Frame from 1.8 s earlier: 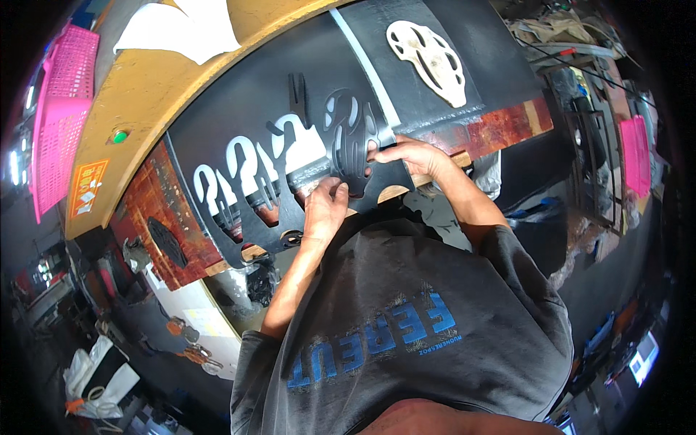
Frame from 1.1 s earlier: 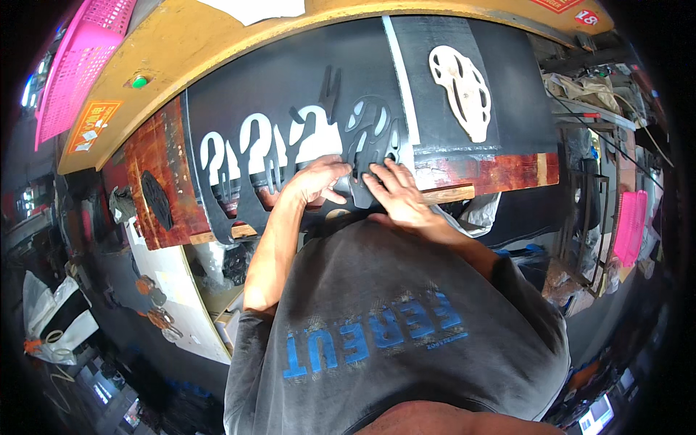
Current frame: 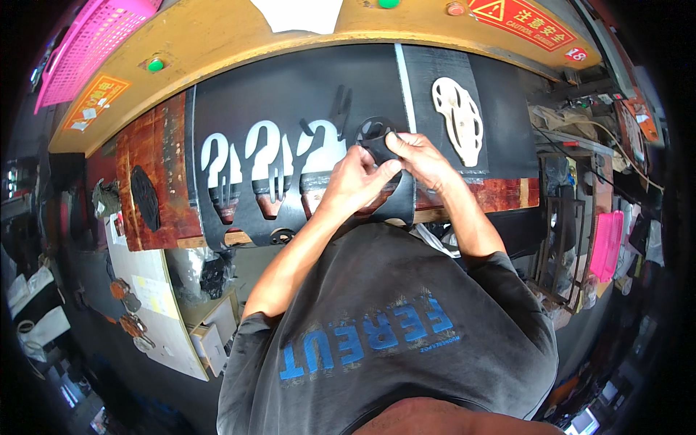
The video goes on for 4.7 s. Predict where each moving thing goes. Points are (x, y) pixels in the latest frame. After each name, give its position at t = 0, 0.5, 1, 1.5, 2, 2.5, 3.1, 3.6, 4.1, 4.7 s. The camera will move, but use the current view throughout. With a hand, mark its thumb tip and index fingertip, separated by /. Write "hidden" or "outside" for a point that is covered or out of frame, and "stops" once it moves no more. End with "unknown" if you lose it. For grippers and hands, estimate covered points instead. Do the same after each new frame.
black slotted cut piece: (377, 139) (376, 138) (462, 97) (372, 60) (125, 170) (147, 194) (141, 189) stops
black fork-shaped scrap: (340, 109) (340, 109) (340, 109) (340, 109) (340, 109) (340, 109) (340, 109) (340, 94) (340, 179) hidden
left hand: (393, 166)/(370, 168) (375, 155)/(361, 158) (345, 166)/(339, 173) (314, 193)/(311, 196) (204, 235)/(212, 237) (186, 245)/(190, 243) (185, 212)/(184, 209) (206, 198)/(210, 209) (205, 202)/(211, 207) (283, 125)/(285, 122)
right hand: (390, 135)/(380, 145) (383, 141)/(373, 146) (491, 82)/(481, 85) (408, 28)/(389, 38) (106, 167)/(117, 165) (167, 224)/(162, 206) (391, 165)/(413, 157) (333, 109)/(355, 101) (358, 183)/(357, 171) (414, 170)/(427, 163)

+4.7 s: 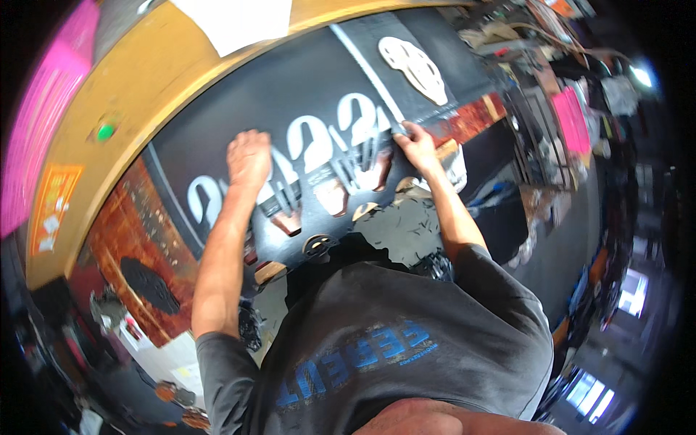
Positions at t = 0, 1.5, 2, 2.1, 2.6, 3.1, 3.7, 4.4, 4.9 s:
white sole-shaped cutting die: (413, 69) (409, 66) (323, 100) (258, 128) (203, 156) (201, 155) (207, 161) stops
large black sheet with cutouts: (283, 141) (278, 161) (258, 155) stops
reddish wooden sliding board: (294, 169) (294, 169) (294, 169) (294, 169) (294, 169) (294, 169) (270, 170) (268, 195) (297, 229)
left hand: (264, 147)/(264, 144) (214, 266)/(216, 266) (216, 257)/(222, 258) (220, 257)/(226, 256) (225, 259)/(228, 255) (225, 261)/(227, 258) (201, 242)/(203, 239) (205, 243)/(208, 248) (231, 294)/(232, 291)
right hand: (397, 136)/(402, 125) (405, 79)/(410, 51) (318, 106)/(316, 62) (255, 137)/(253, 88) (192, 168)/(189, 124) (194, 171)/(192, 131) (326, 108)/(333, 96) (322, 172)/(329, 167) (347, 226)/(347, 214)

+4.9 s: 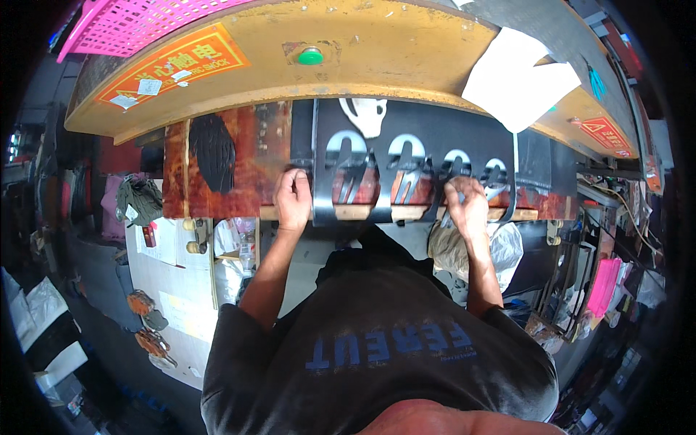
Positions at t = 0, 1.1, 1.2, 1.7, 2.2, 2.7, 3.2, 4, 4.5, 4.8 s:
white sole-shaped cutting die: (364, 112) (409, 172) (409, 172) (415, 123) (406, 126) (397, 130) (390, 133) (443, 169) (441, 170) (432, 175)
reddish wooden sliding board: (391, 169) (399, 221) (399, 221) (407, 174) (407, 139) (404, 142) (414, 196) (400, 220) stops
left hand: (305, 171)/(305, 170) (352, 224)/(348, 228) (352, 224)/(348, 227) (372, 193)/(368, 190) (370, 132)/(364, 131) (371, 143)/(363, 141) (389, 189)/(384, 190) (386, 224)/(383, 226) stops
right hand: (443, 186)/(447, 179) (403, 211)/(411, 176) (403, 209)/(412, 175) (491, 164)/(495, 156) (463, 144)/(466, 134) (445, 154)/(447, 156) (396, 175)/(410, 142) (437, 206)/(449, 182) (442, 198)/(457, 180) (479, 203)/(483, 195)

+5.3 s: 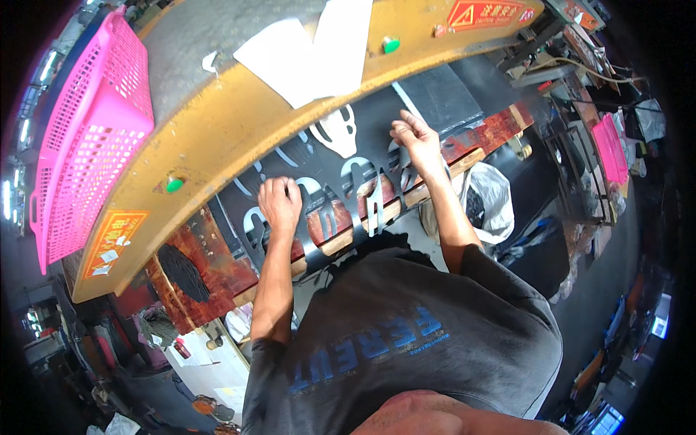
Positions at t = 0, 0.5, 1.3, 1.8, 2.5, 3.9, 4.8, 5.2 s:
white sole-shaped cutting die: (335, 128) (335, 128) (335, 128) (399, 188) (421, 174) hidden (473, 248) (564, 275)
reddish wooden sliding board: (332, 196) (338, 206) (359, 230) (376, 255) (376, 255) (383, 268) (413, 311) (413, 311)
left hand: (296, 185)/(292, 189) (331, 221)/(326, 224) (358, 257)/(356, 259) (403, 270)/(398, 272) (399, 270)/(394, 274) (397, 294)/(391, 291) (451, 319)/(446, 320) (445, 315)/(439, 317)
right hand: (402, 125)/(405, 112) (392, 182)/(393, 164) (415, 209)/(418, 191) (408, 239)/(402, 208) (426, 225)/(431, 197) (439, 272)/(442, 266) (479, 296)/(479, 267) (572, 308)/(566, 288)

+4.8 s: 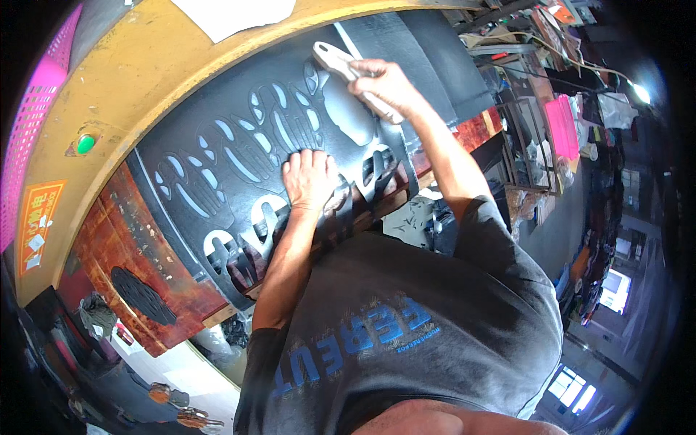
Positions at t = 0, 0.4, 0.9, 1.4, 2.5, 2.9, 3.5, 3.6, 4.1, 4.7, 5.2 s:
white sole-shaped cutting die: (357, 82) (503, 108) (471, 157) (480, 157) (460, 110) (412, 75) (412, 75) (412, 75) (412, 75) (436, 87) (474, 158)
left hand: (329, 159)/(321, 160) (318, 153)/(310, 155) (297, 152)/(290, 155) (299, 153)/(292, 156) (305, 155)/(300, 157) (314, 156)/(308, 157) (324, 160)/(318, 161) (324, 160)/(318, 161) (321, 162)/(315, 163) (309, 163)/(302, 166) (305, 161)/(300, 163)
right hand: (352, 91)/(351, 66) (514, 104)/(493, 87) (490, 163)/(467, 146) (502, 161)/(477, 145) (463, 118)/(455, 103) (435, 86)/(437, 78) (434, 95)/(438, 97) (428, 98)/(431, 96) (467, 154)/(474, 148) (437, 100)/(439, 81) (492, 167)/(471, 149)

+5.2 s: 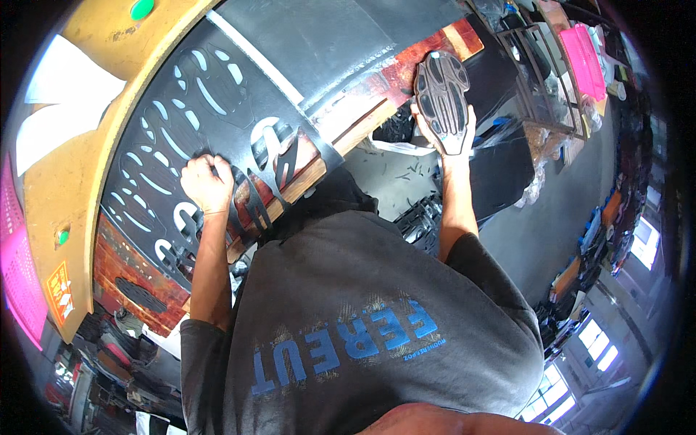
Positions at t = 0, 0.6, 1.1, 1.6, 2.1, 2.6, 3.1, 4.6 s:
white sole-shaped cutting die: (443, 100) (438, 95) (434, 89) (302, 18) (306, 26) stops
large black sheet with cutouts: (179, 147) (179, 147) (179, 147) (179, 147) (193, 149) (201, 176) (192, 178) (164, 216)
black slotted cut piece: (130, 209) (130, 209) (130, 209) (130, 209) (130, 209) (130, 209) (168, 234) (137, 226)
left hand: (217, 157)/(212, 162) (217, 157)/(211, 159) (219, 156)/(212, 159) (219, 156)/(214, 162) (164, 248)/(157, 251) (195, 279)/(201, 280) (165, 250)/(182, 237) (139, 226)/(150, 224)
right hand: (473, 109)/(438, 88) (467, 105)/(431, 86) (463, 100)/(431, 81) (302, 48)/(306, 20) (308, 113)/(316, 97) (345, 134)/(352, 124) (200, 245)/(178, 235) (117, 224)/(127, 223)

